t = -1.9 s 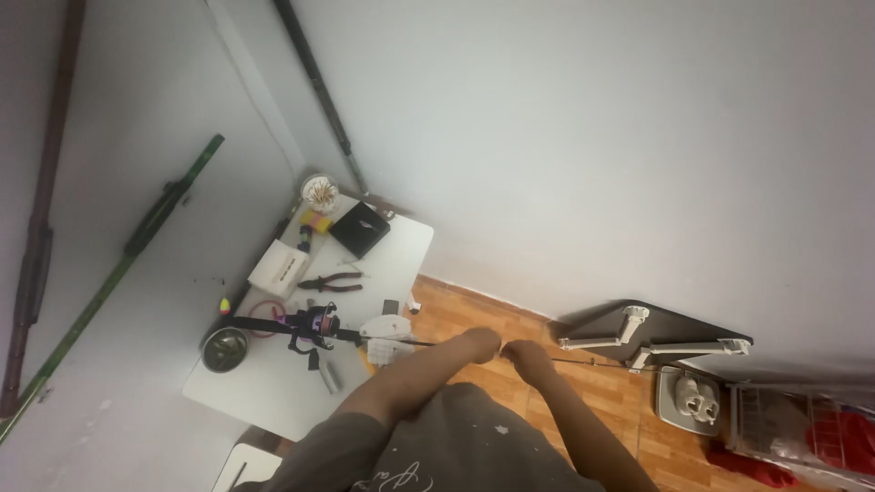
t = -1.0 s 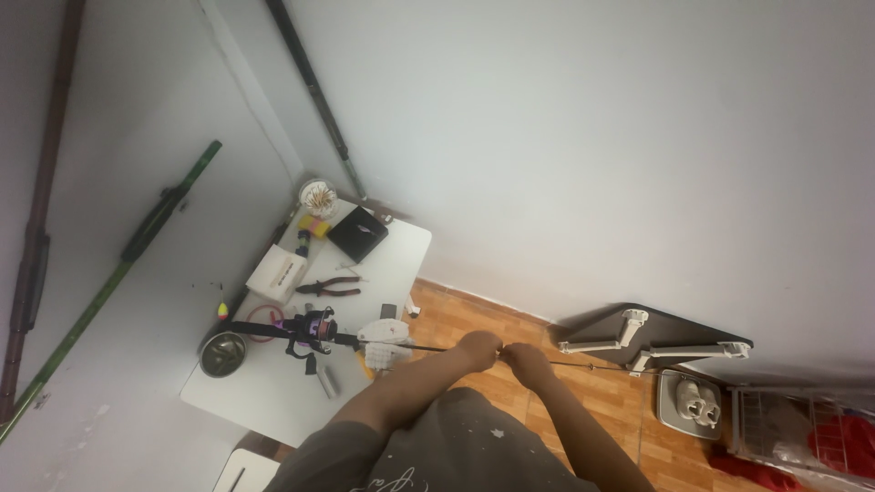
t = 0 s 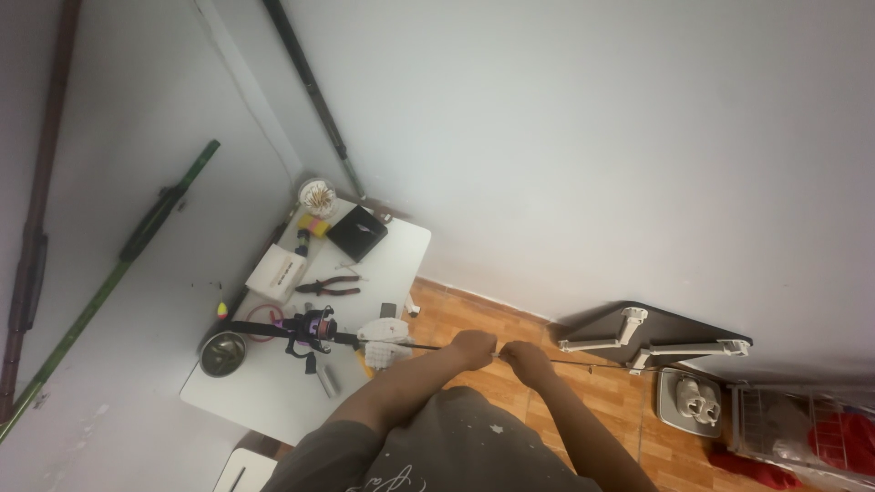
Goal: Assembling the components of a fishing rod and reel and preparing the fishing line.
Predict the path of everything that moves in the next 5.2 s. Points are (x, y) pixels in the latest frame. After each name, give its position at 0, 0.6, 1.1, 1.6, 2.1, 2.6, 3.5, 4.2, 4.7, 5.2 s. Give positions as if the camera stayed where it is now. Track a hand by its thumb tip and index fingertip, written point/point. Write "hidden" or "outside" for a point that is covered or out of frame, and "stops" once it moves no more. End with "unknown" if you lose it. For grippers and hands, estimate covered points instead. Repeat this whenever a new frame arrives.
fishing rod handle section with purple spinning reel: (320, 329) (320, 330) (320, 331) (319, 330) (319, 329) (317, 329) (306, 334) (463, 384) stops
thin black fishing rod tip section: (591, 365) (590, 364) (590, 364) (589, 362) (589, 363) (594, 362) (604, 357) (533, 291) (471, 299) (462, 312)
left hand: (490, 354)/(489, 351) (494, 353)/(495, 346) (493, 354)/(490, 355) (493, 351)/(495, 345) (489, 352)/(491, 350) (492, 351)/(493, 352) (499, 352)/(498, 351) (400, 399)/(402, 398) outside outside
right hand: (502, 355)/(503, 356) (502, 355)/(502, 354) (503, 354)/(502, 354) (501, 353)/(501, 352) (501, 354)/(501, 354) (506, 353)/(506, 353) (512, 350)/(512, 350) (458, 358)/(458, 356) (459, 348)/(447, 343) (456, 373)/(447, 364)

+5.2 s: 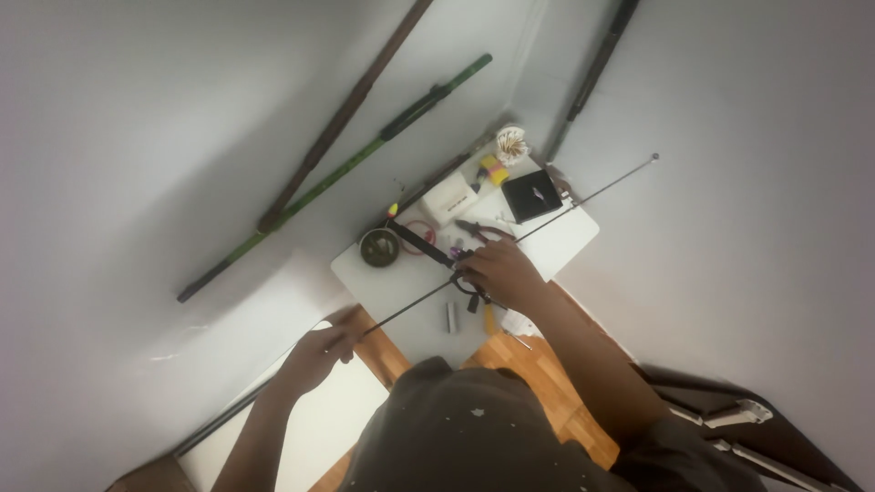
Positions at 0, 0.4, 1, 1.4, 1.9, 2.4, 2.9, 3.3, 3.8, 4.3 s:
fishing rod handle section with purple spinning reel: (462, 269) (462, 269) (462, 269) (462, 269) (462, 269) (448, 272) (443, 280) (432, 298) (425, 307) (410, 296)
thin black fishing rod tip section: (506, 246) (430, 226) (411, 155) (394, 157) (401, 165) (398, 169) (385, 177) (382, 171) (371, 149) (381, 147)
left hand: (348, 341)/(355, 335) (331, 317)/(338, 303) (318, 253)/(322, 248) (312, 241)/(318, 242) (308, 246)/(313, 244) (310, 247)/(313, 246) (300, 256)/(304, 254) (302, 264)/(306, 261) (305, 262)/(310, 256) (309, 253)/(315, 249)
right hand: (466, 280)/(464, 269) (428, 240)/(425, 231) (464, 232)/(462, 210) (498, 259)/(500, 237) (503, 268)/(506, 249) (466, 303)/(473, 291) (465, 306)/(469, 302) (470, 319)/(466, 315) (472, 320)/(462, 317) (463, 317)/(448, 313)

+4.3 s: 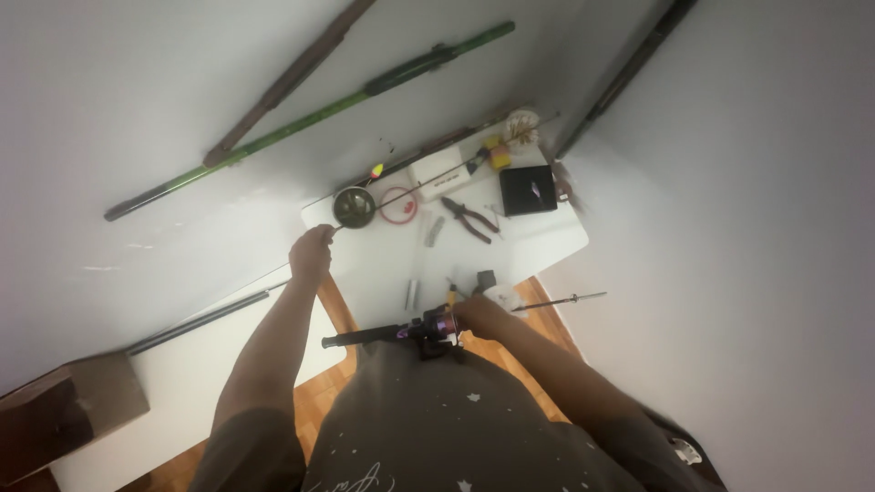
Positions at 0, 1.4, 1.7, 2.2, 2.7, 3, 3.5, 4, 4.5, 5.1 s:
fishing rod handle section with purple spinning reel: (439, 325) (429, 334) (431, 331) (454, 341) (456, 334) (433, 336) (412, 325) (408, 312) stops
thin black fishing rod tip section: (444, 174) (436, 200) (430, 211) stops
left hand: (325, 234)/(331, 230) (348, 247)/(336, 245) (380, 257)/(377, 248) (451, 358)/(450, 318) (452, 353)/(440, 311) (423, 358)/(415, 317) (391, 339)/(384, 305) (374, 334)/(366, 298) (385, 324)/(383, 307) (386, 322)/(383, 313)
right hand: (469, 325)/(455, 319) (463, 329)/(454, 326) (457, 331)/(447, 314) (486, 320)/(492, 298) (512, 313)/(511, 291) (493, 317)/(487, 294) (477, 321)/(476, 299) (482, 316)/(486, 294) (489, 321)/(492, 312) (488, 315)/(484, 322)

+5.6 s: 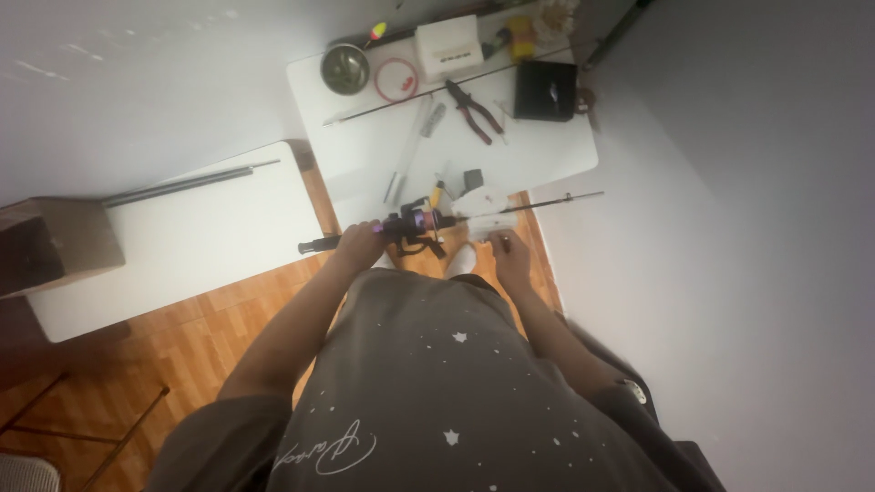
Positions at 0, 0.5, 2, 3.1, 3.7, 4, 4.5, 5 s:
right hand: (495, 234)/(494, 236) (468, 247)/(459, 237) (475, 254)/(458, 255) (496, 249)/(497, 245) (457, 274)/(455, 240) (464, 265)/(464, 243) (489, 262)/(498, 230) (466, 274)/(463, 240)

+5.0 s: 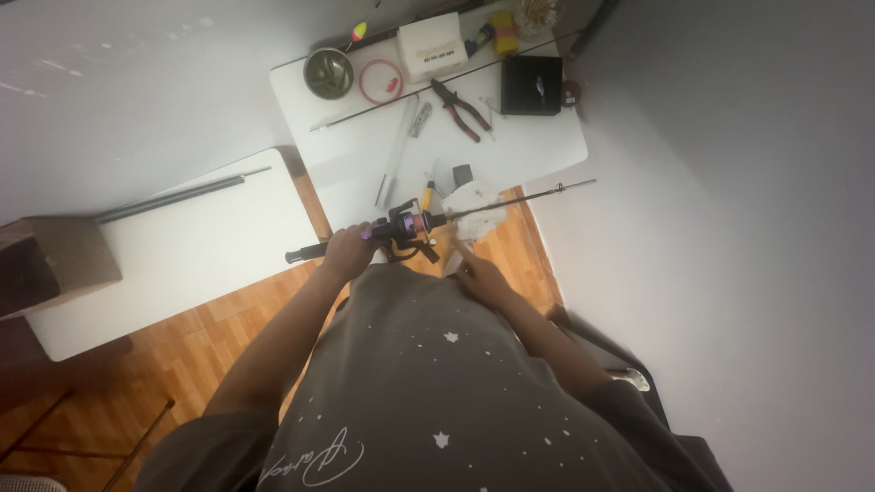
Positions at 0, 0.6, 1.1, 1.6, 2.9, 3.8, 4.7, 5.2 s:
right hand: (460, 271)/(456, 236) (479, 257)/(489, 239) (460, 274)/(464, 235) (466, 258)/(469, 244) (486, 253)/(504, 227) (487, 261)/(499, 233) (497, 257)/(518, 222) (484, 239)/(477, 245)

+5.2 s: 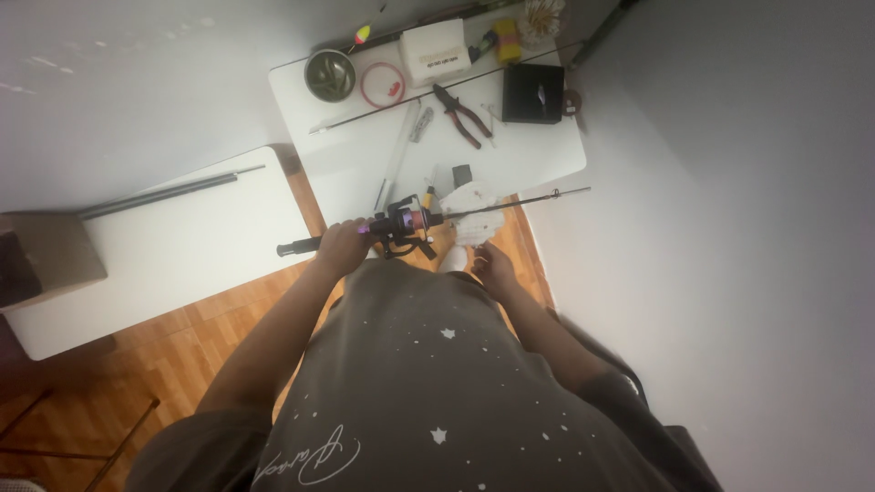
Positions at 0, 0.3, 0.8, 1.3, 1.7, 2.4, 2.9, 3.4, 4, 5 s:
right hand: (486, 241)/(479, 247) (488, 257)/(485, 239) (456, 269)/(459, 238) (483, 260)/(495, 236) (462, 271)/(459, 245) (478, 261)/(491, 239) (467, 262)/(472, 243) (473, 270)/(476, 248) (472, 259)/(476, 247) (477, 253)/(482, 238)

